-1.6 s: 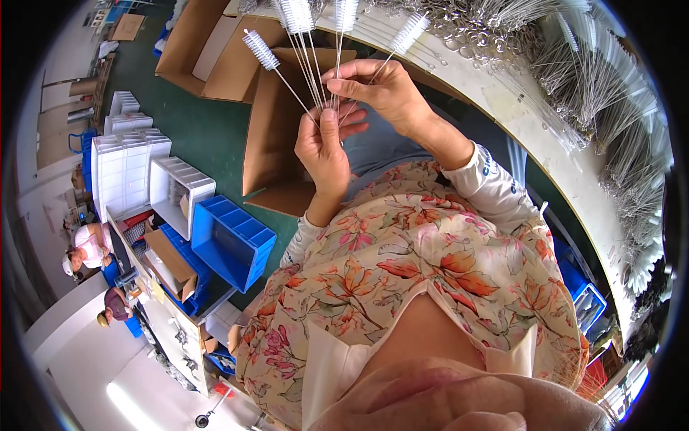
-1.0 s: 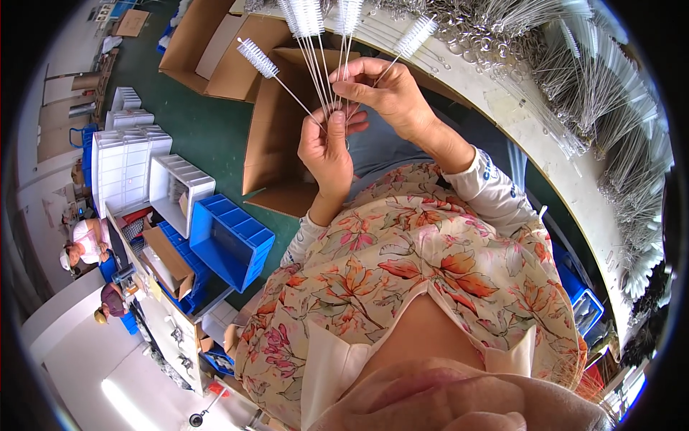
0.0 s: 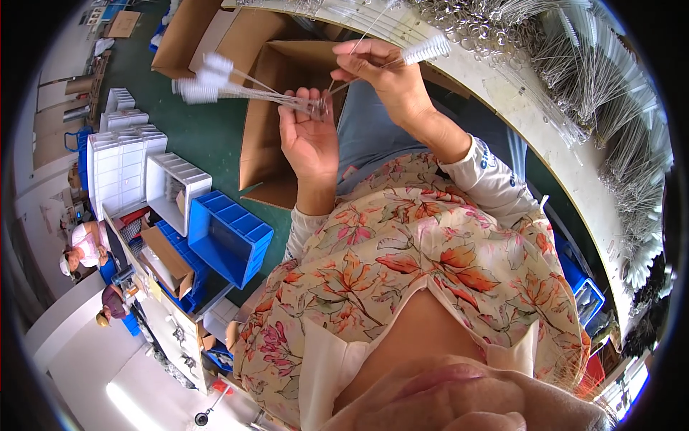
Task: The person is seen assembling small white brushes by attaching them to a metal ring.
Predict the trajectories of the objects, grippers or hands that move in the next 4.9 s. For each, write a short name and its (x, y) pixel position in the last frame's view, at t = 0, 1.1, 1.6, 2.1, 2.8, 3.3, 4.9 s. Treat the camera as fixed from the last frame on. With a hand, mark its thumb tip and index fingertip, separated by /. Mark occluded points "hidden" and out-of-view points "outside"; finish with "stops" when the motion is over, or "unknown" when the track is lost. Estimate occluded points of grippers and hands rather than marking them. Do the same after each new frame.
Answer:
bunch of white brushes on a metal ring: (264, 92) (223, 101) (213, 126) (250, 100) (296, 101) (288, 103) (326, 109)
single thin wire brush: hidden hidden hidden hidden hidden (309, 39) (349, 58)
left hand: (275, 110)/(290, 95) (196, 103)/(198, 109) (181, 130)/(183, 135) (205, 109)/(206, 113) (225, 83)/(231, 80) (245, 81)/(253, 67) (282, 80)/(284, 70)
right hand: (346, 58)/(338, 53) (453, 75)/(450, 67) (502, 72)/(506, 72) (528, 56)/(528, 56) (346, 44)/(326, 45) (286, 88)/(280, 78) (308, 96)/(299, 90)

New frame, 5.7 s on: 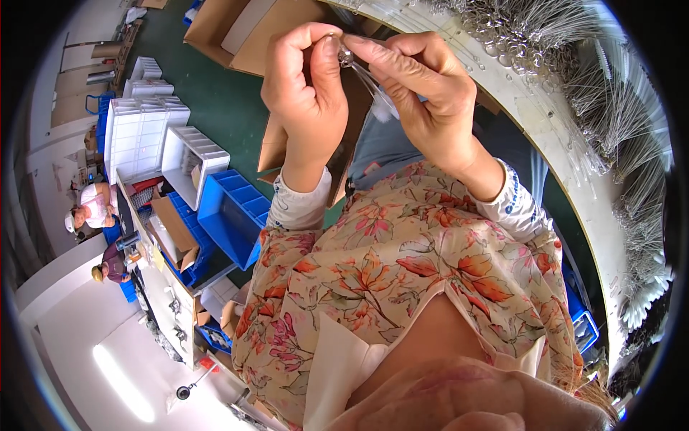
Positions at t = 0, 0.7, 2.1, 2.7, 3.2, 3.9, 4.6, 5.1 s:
bunch of white brushes on a metal ring: (366, 80) (382, 96) (385, 62) (368, 79) (474, 121) (536, 174) (517, 142) (435, 96)
left hand: (324, 38)/(320, 28) (333, 42)/(330, 33) (344, 47)/(348, 43) (324, 73)/(344, 79) (347, 138)/(353, 151) (419, 120)/(418, 142) (489, 72)/(497, 66) (420, 72)/(431, 78)
right hand: (375, 77)/(352, 49) (382, 79)/(365, 55) (367, 70)/(373, 52) (354, 98)/(362, 65) (387, 161)/(372, 152) (448, 157)/(437, 146) (509, 147)/(522, 129) (441, 109)/(446, 93)

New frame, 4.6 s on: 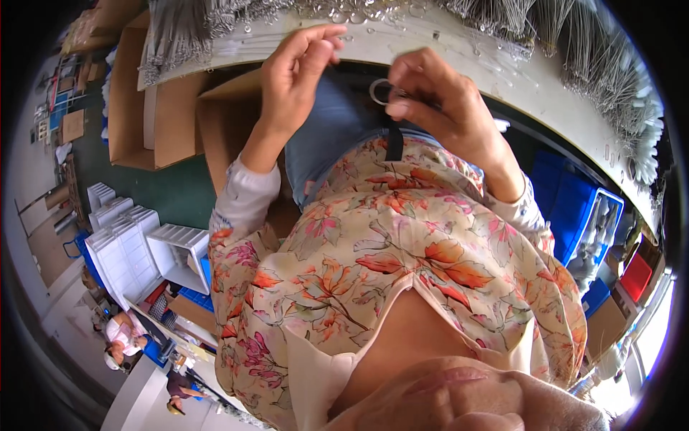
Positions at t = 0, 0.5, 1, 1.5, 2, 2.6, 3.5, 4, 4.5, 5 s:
bunch of white brushes on a metal ring: (401, 95) (293, 110) (240, 149) (231, 171) hidden hidden hidden hidden hidden hidden
bunch of white brushes on a metal ring: hidden hidden hidden hidden hidden hidden hidden hidden (70, 151) (214, 148)
left hand: (334, 46)/(341, 32) (265, 101)/(279, 97) (208, 138)/(225, 121) (271, 150)/(269, 143) (287, 176)/(285, 172) outside unknown
right hand: (396, 105)/(398, 78) (307, 117)/(301, 100) (230, 136)/(239, 132) (284, 127)/(287, 136) (303, 117)/(305, 126) (336, 89)/(332, 98) outside outside outside (225, 167)/(217, 176)

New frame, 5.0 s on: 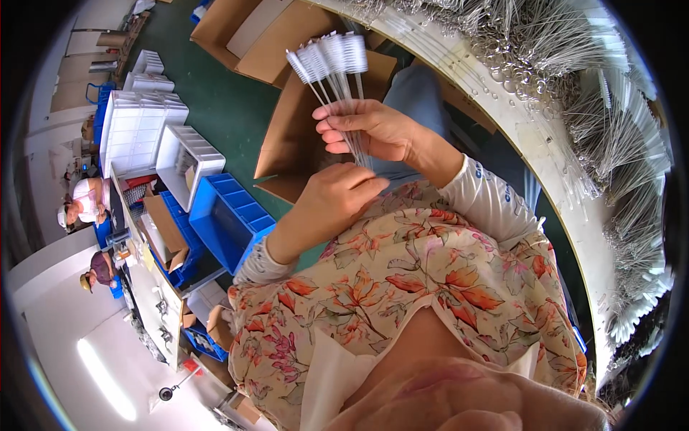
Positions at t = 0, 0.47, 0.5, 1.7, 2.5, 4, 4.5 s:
bunch of white brushes on a metal ring: (339, 92) (356, 92) (358, 92) (367, 83) (372, 85) (238, 83) (326, 74)
left hand: (370, 186)/(375, 179) (362, 109)/(366, 97) (363, 108)/(368, 97) (364, 92)/(360, 81) (382, 118)/(377, 109) (223, 77)/(224, 82) (253, 62)/(252, 64)
right hand: (335, 114)/(318, 115) (357, 120)/(338, 118) (359, 122)/(339, 119) (375, 112)/(372, 102) (387, 99)/(399, 93) (523, 121)/(525, 117) (551, 117)/(547, 111)

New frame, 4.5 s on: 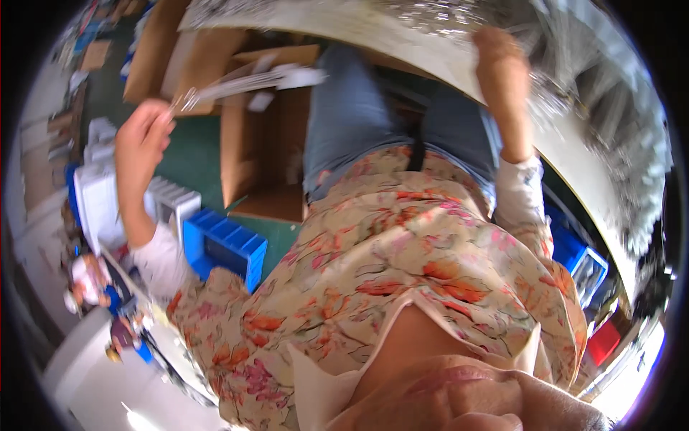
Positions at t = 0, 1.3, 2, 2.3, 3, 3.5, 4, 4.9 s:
bunch of white brushes on a metal ring: (245, 84) (272, 103) (281, 102) (292, 101) (298, 112) (279, 127) (278, 130) (290, 120)
left hand: (174, 101)/(175, 102) (241, 80)/(246, 74) (242, 69)/(255, 57) (233, 70)/(246, 59) (244, 87)/(257, 88) (227, 113)/(236, 110) (229, 114)/(240, 113) (242, 104)/(255, 96)
right hand: (492, 45)/(486, 41) (275, 92)/(268, 83) (289, 76)/(263, 63) (298, 84)/(279, 71) (354, 110)/(351, 99) (357, 68)/(357, 66) (379, 65)/(376, 62) (369, 107)/(352, 101)

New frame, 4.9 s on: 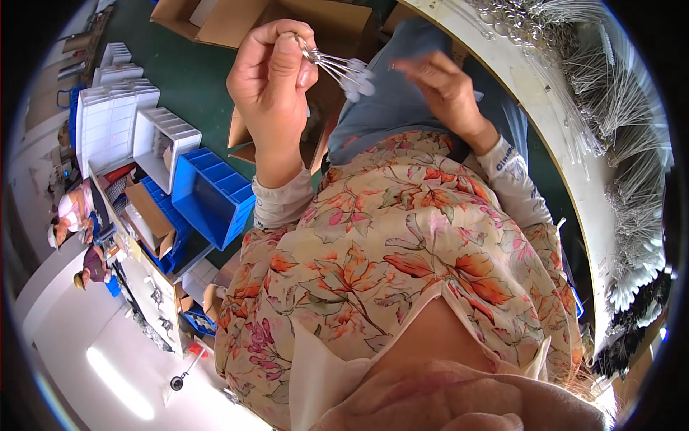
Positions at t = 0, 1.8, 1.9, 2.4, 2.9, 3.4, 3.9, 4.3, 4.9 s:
bunch of white brushes on a metal ring: (338, 69) (355, 55) (355, 56) (356, 71) (358, 72) (363, 77) (380, 62) (371, 46) (481, 79)
single thin wire brush: hidden (394, 79) (391, 80) (380, 41) hidden hidden hidden hidden hidden
left hand: (287, 37)/(304, 33) (344, 55)/(337, 21) (348, 59)/(341, 27) (336, 60)/(326, 30) (329, 51)/(320, 23) (348, 56)/(340, 29) (369, 50)/(362, 36) (331, 26)/(340, 23) (315, 43)/(333, 52)
right hand: (413, 82)/(397, 71) (379, 65)/(360, 50) (368, 69)/(358, 52) (373, 73)/(368, 37) (367, 56)/(354, 35) (376, 66)/(373, 54) (397, 19)/(384, 31) (358, 55)/(363, 44) (362, 67)/(364, 54)

